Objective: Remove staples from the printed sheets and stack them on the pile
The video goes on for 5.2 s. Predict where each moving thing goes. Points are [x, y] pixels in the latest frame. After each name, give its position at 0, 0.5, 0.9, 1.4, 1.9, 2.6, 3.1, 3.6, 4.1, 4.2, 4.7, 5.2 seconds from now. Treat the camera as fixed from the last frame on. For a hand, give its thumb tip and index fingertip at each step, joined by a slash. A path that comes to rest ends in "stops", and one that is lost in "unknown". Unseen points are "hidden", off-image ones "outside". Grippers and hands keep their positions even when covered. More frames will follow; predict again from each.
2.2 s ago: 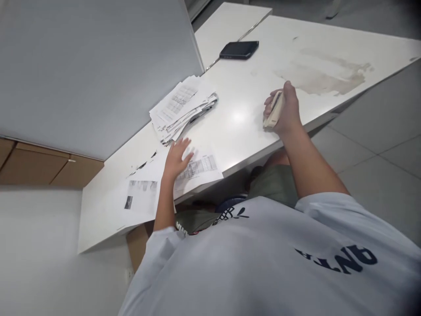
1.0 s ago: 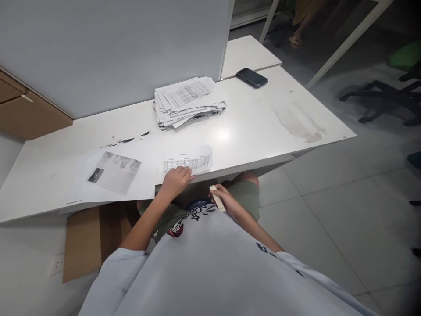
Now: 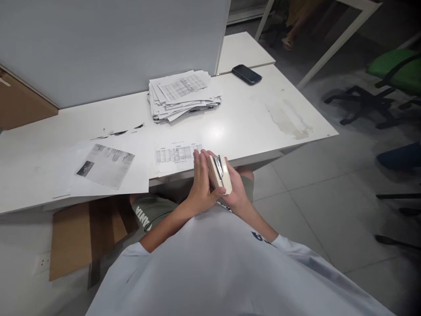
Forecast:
cream stapler: [220, 174] [223, 167] [221, 163] [214, 157] [214, 158] [207, 163] [216, 169] [209, 194] [202, 195] [200, 195] [195, 189] [193, 188]
small sheet with printed table: [178, 155] [178, 155] [178, 155] [178, 155] [178, 155] [178, 155] [178, 155] [178, 155] [178, 155] [178, 155] [181, 156] [187, 156]
left hand: [229, 195]/[203, 154] [230, 191]/[215, 160] [218, 190]/[213, 170] [221, 185]/[224, 168] [218, 193]/[217, 172] [217, 195]/[220, 181] [161, 208]/[155, 201] [145, 206]/[139, 204] unknown
right hand: [223, 154]/[206, 152] [236, 147]/[218, 138] [236, 138]/[214, 128] [228, 134]/[208, 127] [224, 135]/[206, 129] [217, 141]/[201, 138] [222, 149]/[209, 147] [208, 180]/[198, 185] [203, 180]/[195, 187] [200, 181]/[193, 187] [196, 173]/[190, 181] [190, 176]/[187, 181]

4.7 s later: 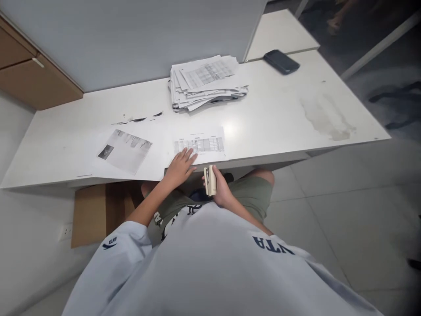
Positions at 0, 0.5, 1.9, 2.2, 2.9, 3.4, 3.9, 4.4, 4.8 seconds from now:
cream stapler: [210, 181] [209, 179] [271, 179] [260, 177] [216, 176] [239, 175] [228, 177] [161, 158] [160, 144]
small sheet with printed table: [199, 146] [205, 146] [205, 79] [210, 81] stops
sheet with grey print and dark photo: [125, 151] [125, 151] [125, 151] [125, 151] [116, 166] [121, 152] [110, 148] [97, 184] [134, 200]
small blank white sheet: hidden hidden hidden hidden hidden hidden [140, 154] [143, 153] [132, 151]
left hand: [196, 165]/[197, 152] [197, 167]/[204, 158] [204, 91]/[197, 78] [175, 145]/[160, 128] [126, 179]/[123, 173] [144, 154]/[129, 152] [117, 155]/[114, 147] [71, 199]/[75, 189] [122, 214]/[125, 210]
right hand: [213, 164]/[206, 172] [208, 167]/[203, 172] [277, 167]/[273, 165] [265, 166]/[255, 166] [216, 173]/[212, 168] [231, 175]/[234, 169] [219, 183]/[220, 170] [157, 166]/[150, 147] [142, 151]/[140, 132]

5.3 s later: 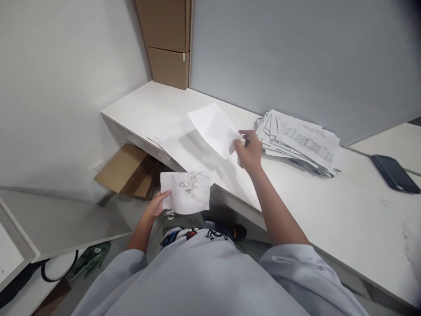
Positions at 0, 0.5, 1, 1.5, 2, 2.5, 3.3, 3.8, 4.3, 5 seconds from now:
cream stapler: [243, 142] [270, 209] [297, 249] [275, 242] [276, 236] [276, 235] [284, 234] [285, 258] [285, 284] [272, 266]
sheet with grey print and dark photo: [185, 192] [229, 196] [244, 194] [255, 196] [250, 194] [250, 197] [381, 137] [320, 125] stops
small blank white sheet: [215, 130] [234, 195] [238, 196] [249, 199] [245, 197] [244, 199] hidden hidden hidden hidden
certificate sheet with border: [204, 160] [204, 160] [204, 160] [204, 160] [204, 160] [204, 160] [204, 160] [204, 160] [224, 147] [237, 147]
left hand: [173, 190]/[174, 188] [212, 178]/[218, 186] [224, 188]/[222, 187] [234, 194]/[232, 191] [235, 192]/[229, 193] [236, 190]/[231, 190] [343, 121]/[336, 120] [282, 116]/[298, 105] [195, 160]/[200, 146] [209, 170]/[218, 168]
right hand: [238, 141]/[238, 133] [266, 207]/[258, 194] [300, 233]/[298, 219] [275, 230]/[264, 228] [278, 223]/[269, 225] [281, 218]/[262, 223] [283, 224]/[282, 221] unknown

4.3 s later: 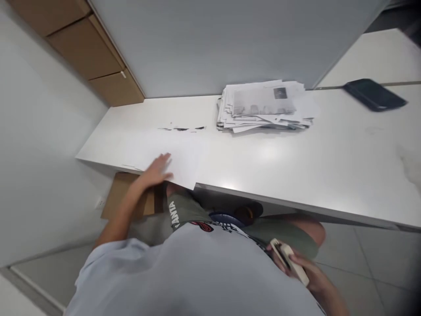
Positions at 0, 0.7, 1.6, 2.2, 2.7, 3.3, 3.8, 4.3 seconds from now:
cream stapler: [289, 262] [273, 247] [244, 217] [245, 207] [244, 207] [252, 209] [250, 207] [246, 199]
certificate sheet with border: [172, 161] [175, 159] [254, 172] [256, 166] [254, 165] [252, 164] [259, 170] [252, 164]
left hand: [171, 172]/[171, 155] [185, 177]/[193, 171] [224, 176]/[227, 169] [231, 176]/[222, 173] unknown
right hand: [279, 242]/[263, 243] [274, 236]/[263, 231] [240, 204]/[235, 202] [249, 192]/[234, 194] [247, 191]/[234, 195] [258, 194]/[244, 198] [253, 191]/[240, 202] [253, 184]/[240, 190]

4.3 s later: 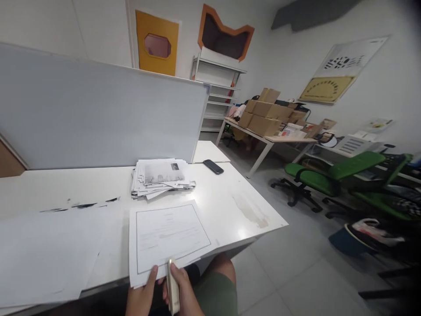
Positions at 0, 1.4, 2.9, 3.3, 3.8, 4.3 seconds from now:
cream stapler: [173, 287] [233, 301] [179, 195] [172, 185] [169, 184] [190, 223]
certificate sheet with border: [171, 237] hidden [169, 171] stops
right hand: [174, 261]/[166, 276] [237, 283]/[229, 281] [176, 184]/[176, 188] [166, 185]/[170, 182] [162, 185]/[172, 178] [182, 214]/[186, 211]

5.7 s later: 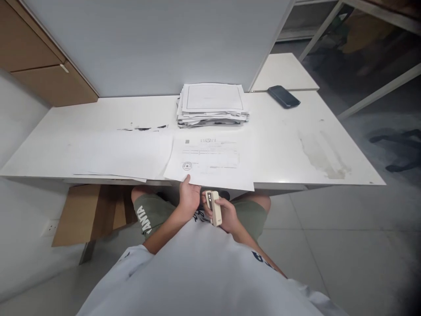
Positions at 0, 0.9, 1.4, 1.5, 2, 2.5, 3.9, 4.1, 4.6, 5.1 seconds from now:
cream stapler: [213, 207] [217, 202] [217, 203] [217, 203] [235, 205] [237, 203] [228, 203] stops
printed sheet with one round stamp: [210, 160] [216, 167] [215, 168] [218, 166] [226, 83] [212, 93] [215, 101] stops
printed form with two oval stamps: [125, 155] [125, 155] [125, 155] [125, 155] hidden hidden [123, 156] [123, 157] [117, 150] [157, 140]
left hand: [190, 171]/[194, 165] [204, 181]/[207, 185] [205, 184]/[205, 182] [206, 184]/[206, 183] [204, 103]/[203, 102] [196, 102]/[195, 102] [134, 161]/[139, 156] [149, 165]/[140, 155] [112, 156]/[105, 149] [128, 164]/[125, 157]
right hand: [215, 201]/[205, 196] [217, 188]/[214, 200] [216, 189]/[212, 202] [216, 190]/[212, 200] [236, 195]/[234, 190] [240, 194]/[237, 194] [225, 196]/[229, 198] stops

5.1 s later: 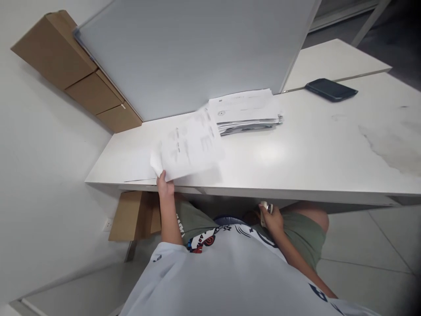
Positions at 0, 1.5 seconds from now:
cream stapler: [265, 213] [311, 208]
printed form with two oval stamps: [187, 147] [243, 181]
left hand: [164, 170]/[162, 164] [217, 191]/[213, 188]
right hand: [260, 204]/[267, 209] [296, 203]/[294, 194]

